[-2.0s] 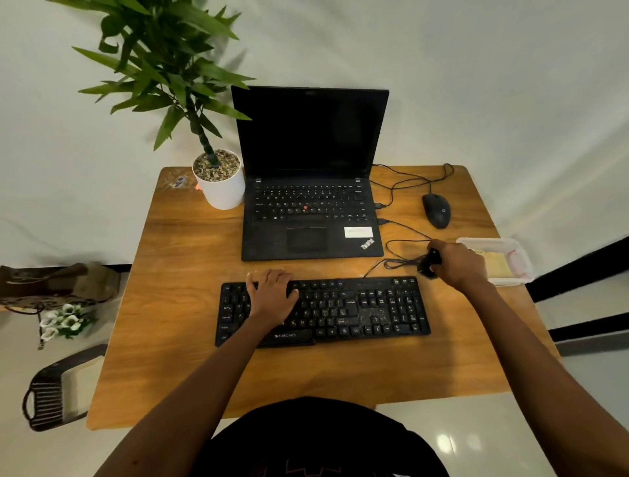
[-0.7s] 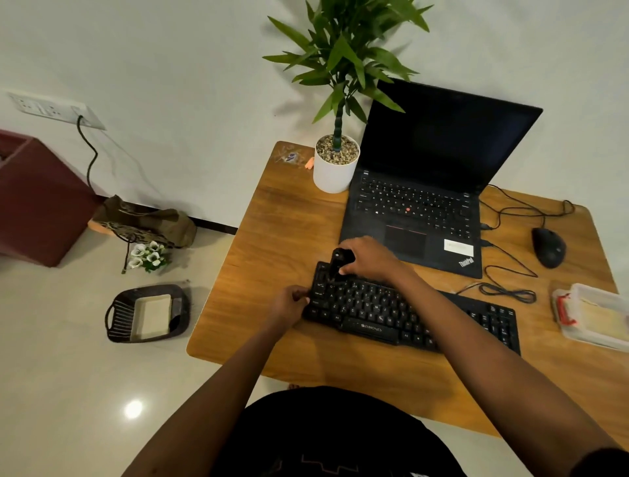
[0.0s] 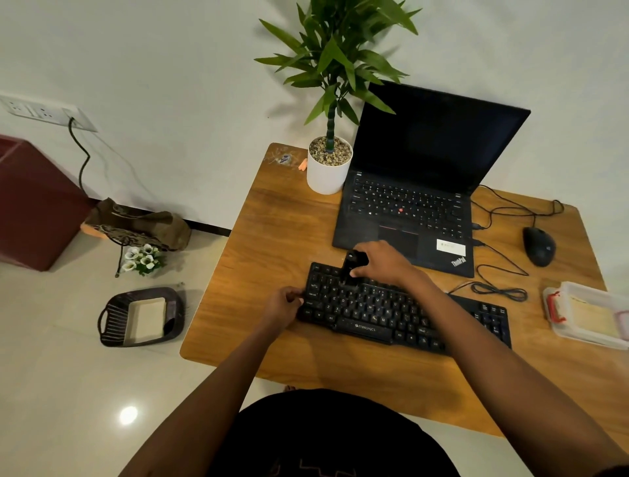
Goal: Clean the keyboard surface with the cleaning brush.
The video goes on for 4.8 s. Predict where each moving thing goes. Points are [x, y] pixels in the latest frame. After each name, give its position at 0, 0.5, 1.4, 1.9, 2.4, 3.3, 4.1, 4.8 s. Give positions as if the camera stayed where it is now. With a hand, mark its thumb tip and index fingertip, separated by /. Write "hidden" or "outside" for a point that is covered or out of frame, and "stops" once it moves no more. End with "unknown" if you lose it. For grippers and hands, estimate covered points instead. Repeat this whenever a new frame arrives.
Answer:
small black cleaning brush: [353, 266] [339, 264] [332, 252] [342, 260] [364, 267] [374, 274] [401, 275] [410, 273]
left hand: [299, 299]/[300, 290] [299, 298]/[300, 290] [299, 298]/[302, 291] [299, 298]/[301, 290] [299, 297]/[301, 289] [300, 299]/[301, 291] [355, 329]/[354, 265] [363, 332]/[362, 268]
right hand: [350, 273]/[353, 262] [337, 271]/[345, 264] [329, 259]/[332, 248] [340, 269]/[342, 256] [359, 270]/[367, 263] [370, 273]/[380, 273] [401, 273]/[410, 274] [406, 279]/[415, 268]

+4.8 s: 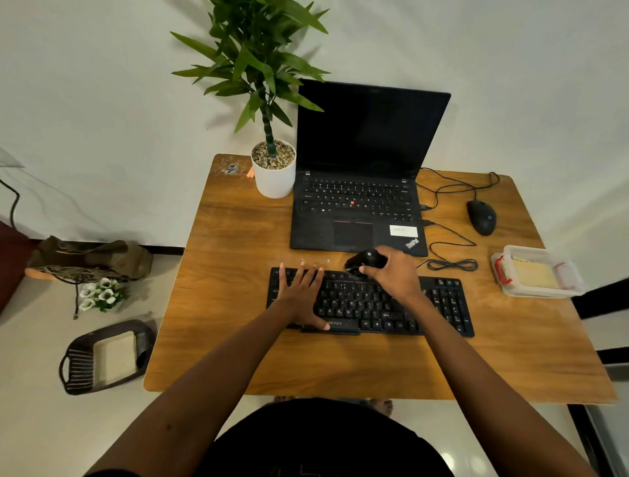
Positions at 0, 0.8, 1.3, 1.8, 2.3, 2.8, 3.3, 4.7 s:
small black cleaning brush: [364, 262] [352, 269] [342, 264] [334, 257] [323, 258] [306, 260] [284, 266] [385, 270]
left hand: [329, 328]/[320, 265] [327, 318]/[319, 261] [308, 295]/[296, 257] [264, 287]/[265, 284] [265, 301]/[267, 296] [265, 301]/[268, 294] [265, 302]/[268, 295] [348, 303]/[344, 269]
right hand: [361, 269]/[368, 256] [353, 280]/[350, 266] [344, 272]/[341, 257] [335, 266]/[332, 250] [323, 265]/[322, 249] [307, 266]/[307, 250] [285, 274]/[285, 262] [387, 282]/[385, 265]

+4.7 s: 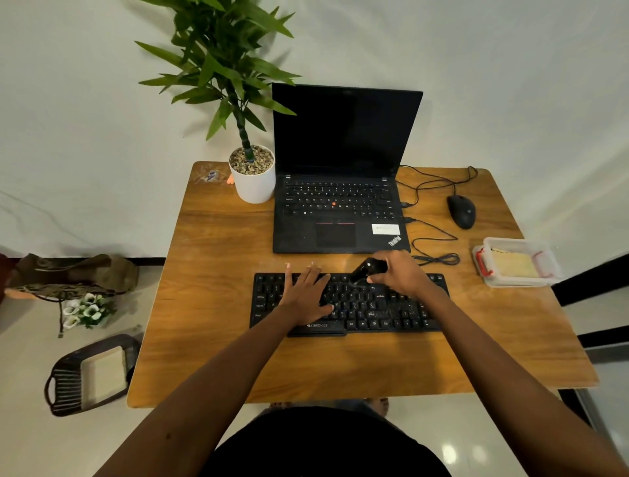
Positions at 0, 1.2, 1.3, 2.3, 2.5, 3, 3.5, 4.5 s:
small black cleaning brush: [368, 269] [396, 274] [386, 272] [399, 268] [397, 267] [406, 281] [419, 265] [419, 263]
left hand: [334, 304]/[328, 270] [353, 296]/[348, 268] [353, 295]/[348, 267] [351, 292]/[343, 265] [352, 292]/[344, 264] [351, 292]/[344, 265] [361, 291]/[353, 263] [385, 298]/[378, 270]
right hand: [370, 281]/[367, 264] [396, 284]/[395, 269] [387, 284]/[385, 269] [401, 278]/[400, 264] [394, 272]/[404, 266] [399, 281]/[413, 285] [415, 268]/[423, 265] [418, 268]/[425, 259]

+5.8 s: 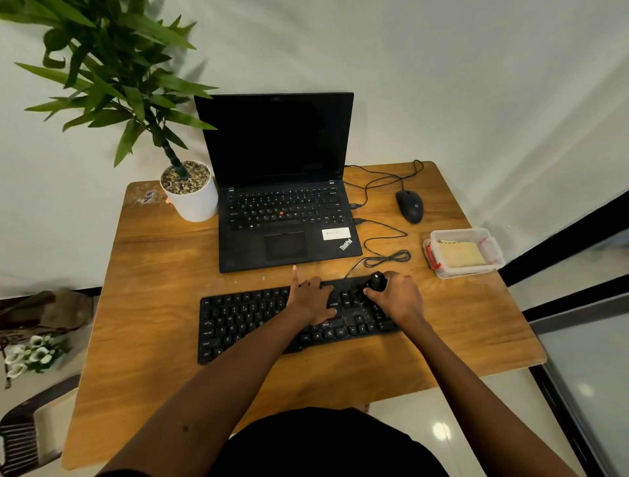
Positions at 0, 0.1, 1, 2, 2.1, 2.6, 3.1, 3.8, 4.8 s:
small black cleaning brush: [376, 285] [377, 287] [387, 281] [391, 286] [400, 294] [388, 271] [387, 280] [414, 275] [407, 278]
left hand: [338, 307]/[330, 283] [338, 308]/[330, 285] [356, 312]/[349, 278] [356, 311]/[348, 278] [356, 311]/[348, 279] [368, 312]/[359, 276] stops
right hand: [365, 289]/[379, 289] [367, 290]/[381, 289] [377, 283]/[390, 280] [379, 289]/[392, 286] [387, 296]/[399, 295] [385, 276]/[391, 259] [396, 287]/[386, 280] [421, 280]/[412, 271] [417, 284]/[406, 275]

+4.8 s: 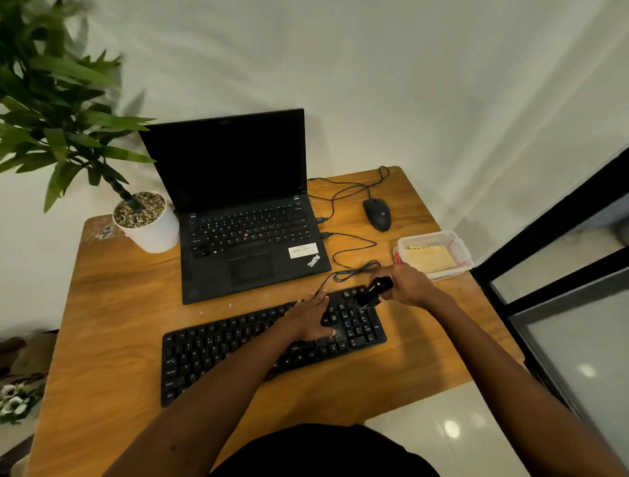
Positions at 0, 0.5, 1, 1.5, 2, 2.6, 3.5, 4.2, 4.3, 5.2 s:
small black cleaning brush: [374, 291] [361, 293] [382, 277] [396, 320] [376, 273] [380, 299] [377, 292] [377, 295] [384, 313] [394, 336]
right hand: [383, 296]/[372, 288] [370, 299]/[359, 291] [379, 275]/[390, 261] [393, 318]/[397, 296] [372, 270]/[385, 250] [373, 302]/[379, 275] [373, 293]/[381, 278] [373, 296]/[383, 283] [381, 315]/[389, 306] [392, 330]/[393, 307]

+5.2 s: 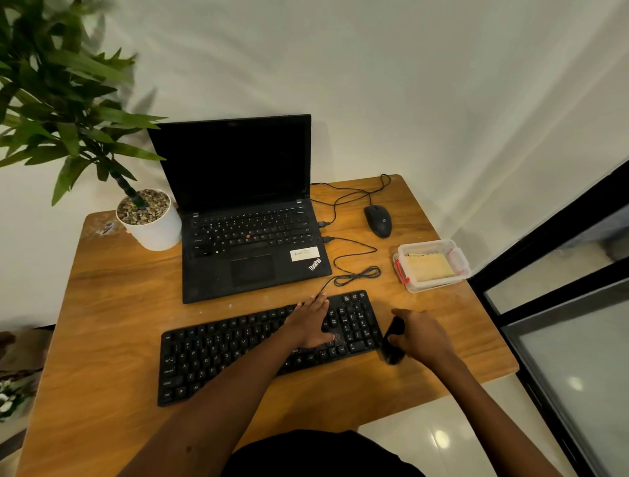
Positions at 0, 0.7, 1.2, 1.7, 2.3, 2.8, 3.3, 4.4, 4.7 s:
small black cleaning brush: [393, 340] [371, 291] [379, 305] [386, 314] [390, 332] [375, 293] [370, 306] [380, 342] [373, 292]
right hand: [391, 334]/[392, 312] [369, 293]/[372, 273] [377, 306]/[381, 295] [384, 316]/[388, 306] [391, 326]/[392, 318] [373, 289]/[379, 278] [363, 304]/[363, 276] [373, 339]/[372, 305] [366, 289]/[373, 260]

